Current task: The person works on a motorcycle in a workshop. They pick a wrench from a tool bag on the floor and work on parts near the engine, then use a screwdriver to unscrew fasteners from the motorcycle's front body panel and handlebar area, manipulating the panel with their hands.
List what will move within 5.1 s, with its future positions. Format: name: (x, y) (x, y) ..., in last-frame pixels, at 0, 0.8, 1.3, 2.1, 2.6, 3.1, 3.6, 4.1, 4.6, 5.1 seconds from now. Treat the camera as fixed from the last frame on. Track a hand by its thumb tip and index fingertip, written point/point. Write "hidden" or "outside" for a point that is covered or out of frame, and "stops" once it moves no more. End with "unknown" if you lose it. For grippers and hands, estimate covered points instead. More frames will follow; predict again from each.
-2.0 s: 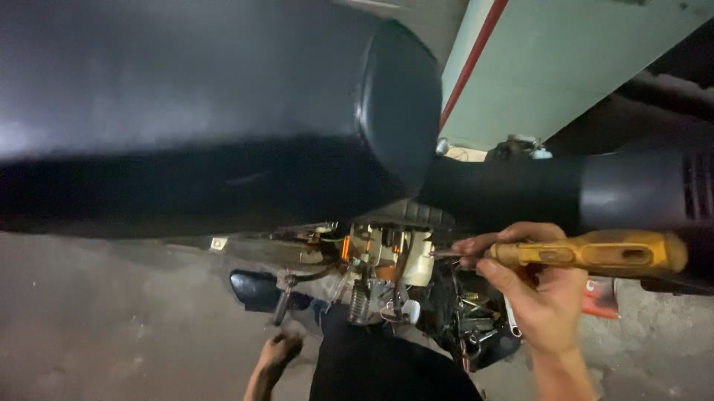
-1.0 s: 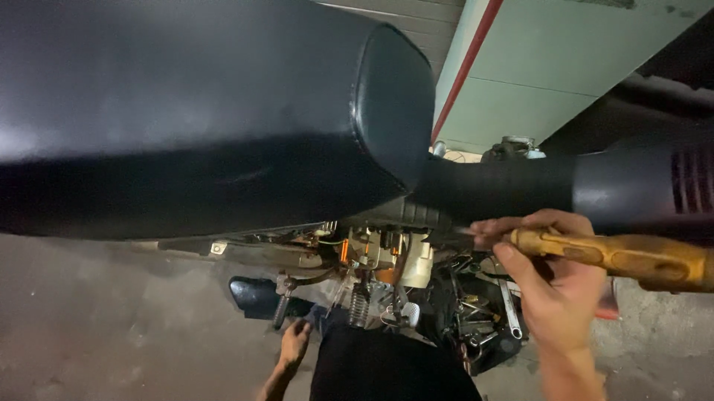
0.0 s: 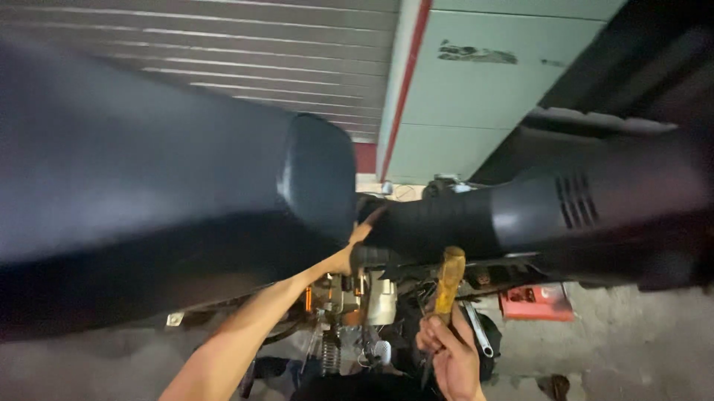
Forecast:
yellow-handled screwdriver: (443, 306) (466, 330) (439, 370) outside outside outside (621, 388) (626, 349) (672, 330) (685, 334)
left hand: (380, 239)/(367, 214) (382, 273)/(388, 230) (434, 313)/(441, 306) (435, 393)/(426, 348) outside/(530, 367) (654, 355)/(648, 332) (679, 324)/(677, 306) (666, 296)/(667, 264) (696, 253)/(690, 238) (707, 249)/(684, 241)
right hand: (437, 317)/(429, 308) (444, 349)/(440, 330) (428, 371)/(441, 368) outside/(436, 393) outside (619, 397)/(594, 370) (634, 363)/(612, 338) (649, 340)/(640, 316) (697, 322)/(685, 283) outside/(692, 295)

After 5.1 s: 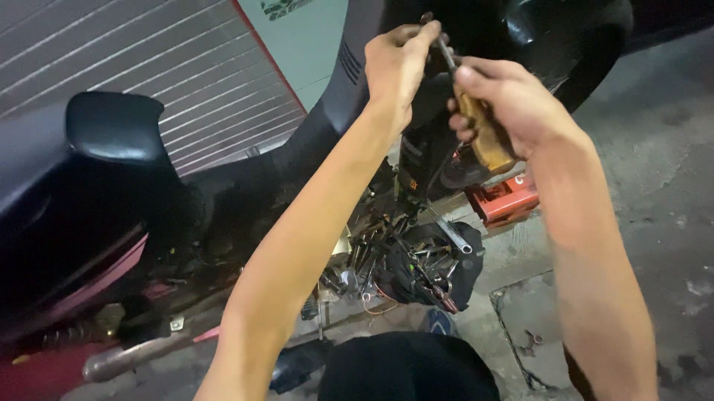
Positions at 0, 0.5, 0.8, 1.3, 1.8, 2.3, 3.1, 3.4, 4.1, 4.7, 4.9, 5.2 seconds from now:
yellow-handled screwdriver: (469, 102) (469, 91) (457, 95) (469, 98) (466, 91) (469, 74) (476, 86) (475, 85) (464, 84) (468, 95) (472, 94) (460, 103)
small metal panel screw: (427, 18) hidden hidden hidden hidden hidden (422, 31) (438, 27) (429, 27) (430, 27) (436, 24) (428, 33)
left hand: (433, 24)/(433, 31) (421, 11)/(428, 25) (414, 13)/(424, 23) (422, 16)/(429, 36) (421, 15)/(428, 29) (428, 18)/(441, 30) (436, 42)/(447, 50) (460, 40)/(456, 55) (439, 42)/(440, 59) (440, 41)/(456, 48) (455, 45)/(455, 65) (440, 49)/(450, 58)
right hand: (458, 69)/(440, 67) (473, 68)/(449, 63) (465, 75)/(443, 76) (473, 82)/(452, 93) (466, 82)/(452, 94) (477, 97)/(475, 73) (490, 100)/(490, 77) (485, 108)/(471, 76) (473, 117)/(469, 77) (484, 128)/(488, 95) (477, 124)/(493, 86) (473, 127)/(495, 92)

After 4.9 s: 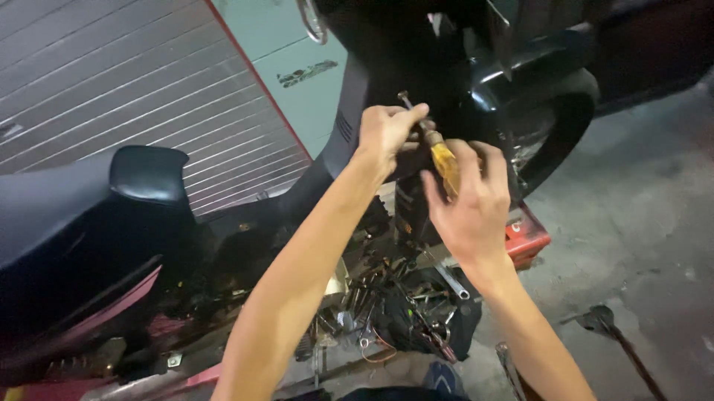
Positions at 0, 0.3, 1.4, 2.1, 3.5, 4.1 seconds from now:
left hand: (423, 109)/(426, 124) (413, 112)/(423, 118) (408, 106)/(417, 110) (402, 109)/(401, 119) (398, 101)/(413, 100) (402, 100)/(409, 100)
right hand: (441, 175)/(449, 145) (437, 179)/(450, 150) (435, 170)/(455, 147) (445, 179)/(450, 162) (428, 180)/(460, 147) (425, 176)/(462, 139)

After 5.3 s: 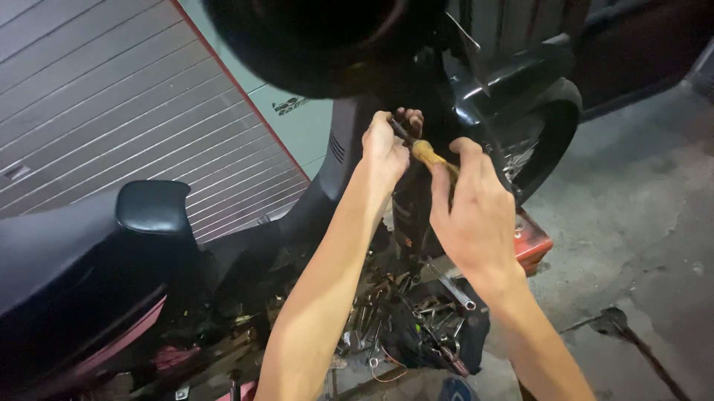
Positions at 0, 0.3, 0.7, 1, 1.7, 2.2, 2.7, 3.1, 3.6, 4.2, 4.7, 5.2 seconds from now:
yellow-handled screwdriver: (425, 153) (423, 150) (426, 149) (430, 148) (432, 153) (429, 162) (432, 166) (432, 200) (447, 222) (478, 223) (475, 227) (347, 220)
left hand: (392, 110)/(402, 110) (390, 106)/(400, 111) (388, 109)/(398, 110) (389, 113)/(400, 110) (390, 111)/(402, 117) (389, 118)/(404, 118) (387, 119)/(399, 115) (390, 153)/(400, 161) (352, 317)/(355, 309) (349, 358)/(359, 362) (384, 347)/(393, 341) (322, 173)/(331, 167)
right hand: (438, 170)/(459, 144) (440, 185)/(436, 150) (436, 175)/(450, 148) (447, 183)/(449, 147) (445, 168)/(459, 147) (447, 194)/(437, 177) (450, 200)/(439, 172) (447, 220)/(450, 196) (451, 254)/(442, 221) (474, 258)/(470, 224) (480, 242)/(473, 217) (350, 205)/(341, 188)

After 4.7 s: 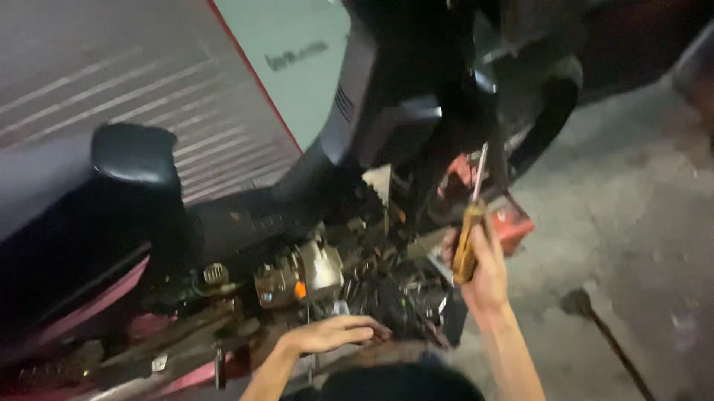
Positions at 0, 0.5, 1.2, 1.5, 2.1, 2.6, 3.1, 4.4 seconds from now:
yellow-handled screwdriver: (473, 218) (352, 199) (295, 157) (293, 108) (295, 70) (290, 54) (335, 28) hidden
left hand: (369, 327)/(376, 323) (336, 149)/(344, 145) (277, 173)/(273, 155) (284, 109)/(301, 114) (283, 64)/(296, 61) (286, 54)/(295, 51) (323, 21)/(337, 24) unknown
right hand: (477, 232)/(472, 209) (356, 185)/(348, 167) (312, 143)/(308, 139) (307, 111)/(309, 106) (323, 79)/(319, 75) (355, 125)/(360, 112) (421, 112)/(433, 107) (430, 89)/(442, 84)

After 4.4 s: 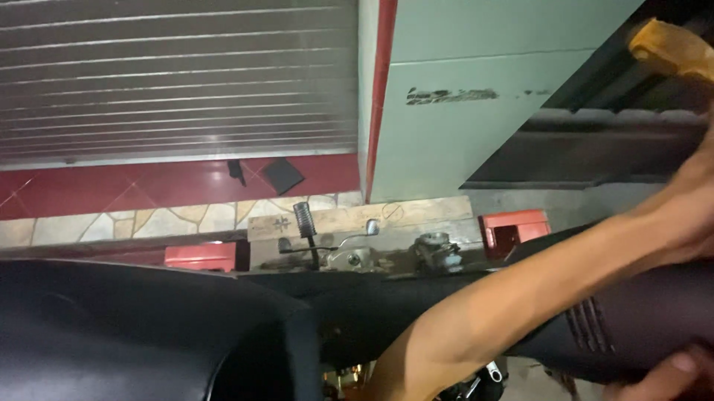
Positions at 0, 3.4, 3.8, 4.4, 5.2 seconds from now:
yellow-handled screwdriver: hidden (625, 122) (634, 138) (626, 145) (622, 152)

